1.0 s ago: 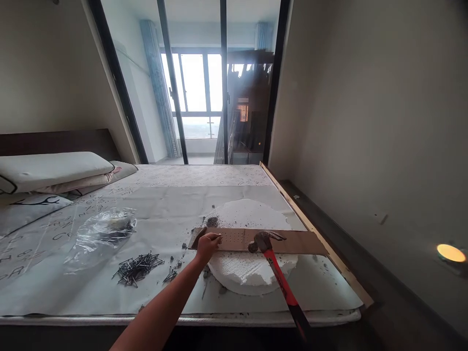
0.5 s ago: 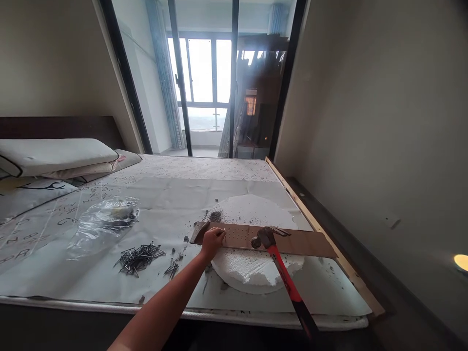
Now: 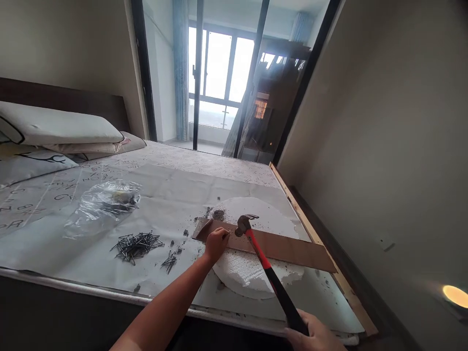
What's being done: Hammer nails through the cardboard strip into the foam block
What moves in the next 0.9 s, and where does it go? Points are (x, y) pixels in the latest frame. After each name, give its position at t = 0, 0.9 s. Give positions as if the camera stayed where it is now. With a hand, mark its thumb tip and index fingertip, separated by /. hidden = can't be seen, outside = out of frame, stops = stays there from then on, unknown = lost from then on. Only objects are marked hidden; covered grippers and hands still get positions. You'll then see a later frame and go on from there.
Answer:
red and black claw hammer: (266, 265) (258, 246)
right hand: (279, 322)/(277, 323) (266, 305)/(275, 311)

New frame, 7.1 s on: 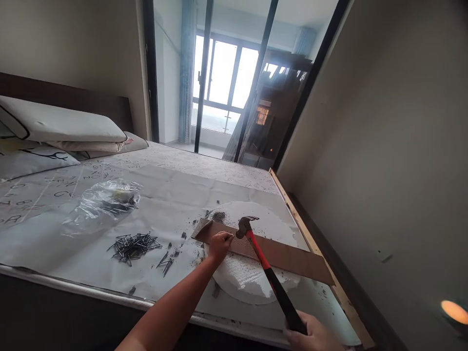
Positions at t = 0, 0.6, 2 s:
red and black claw hammer: (266, 266) (259, 259) (265, 254)
right hand: (279, 330)/(287, 332) (270, 314)/(277, 318) (274, 313)/(281, 320)

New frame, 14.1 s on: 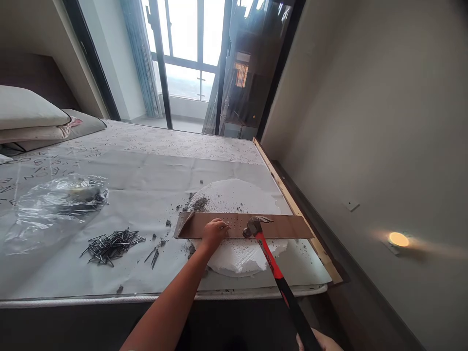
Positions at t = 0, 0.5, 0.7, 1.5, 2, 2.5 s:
red and black claw hammer: hidden hidden hidden (267, 254) (268, 244) (260, 249)

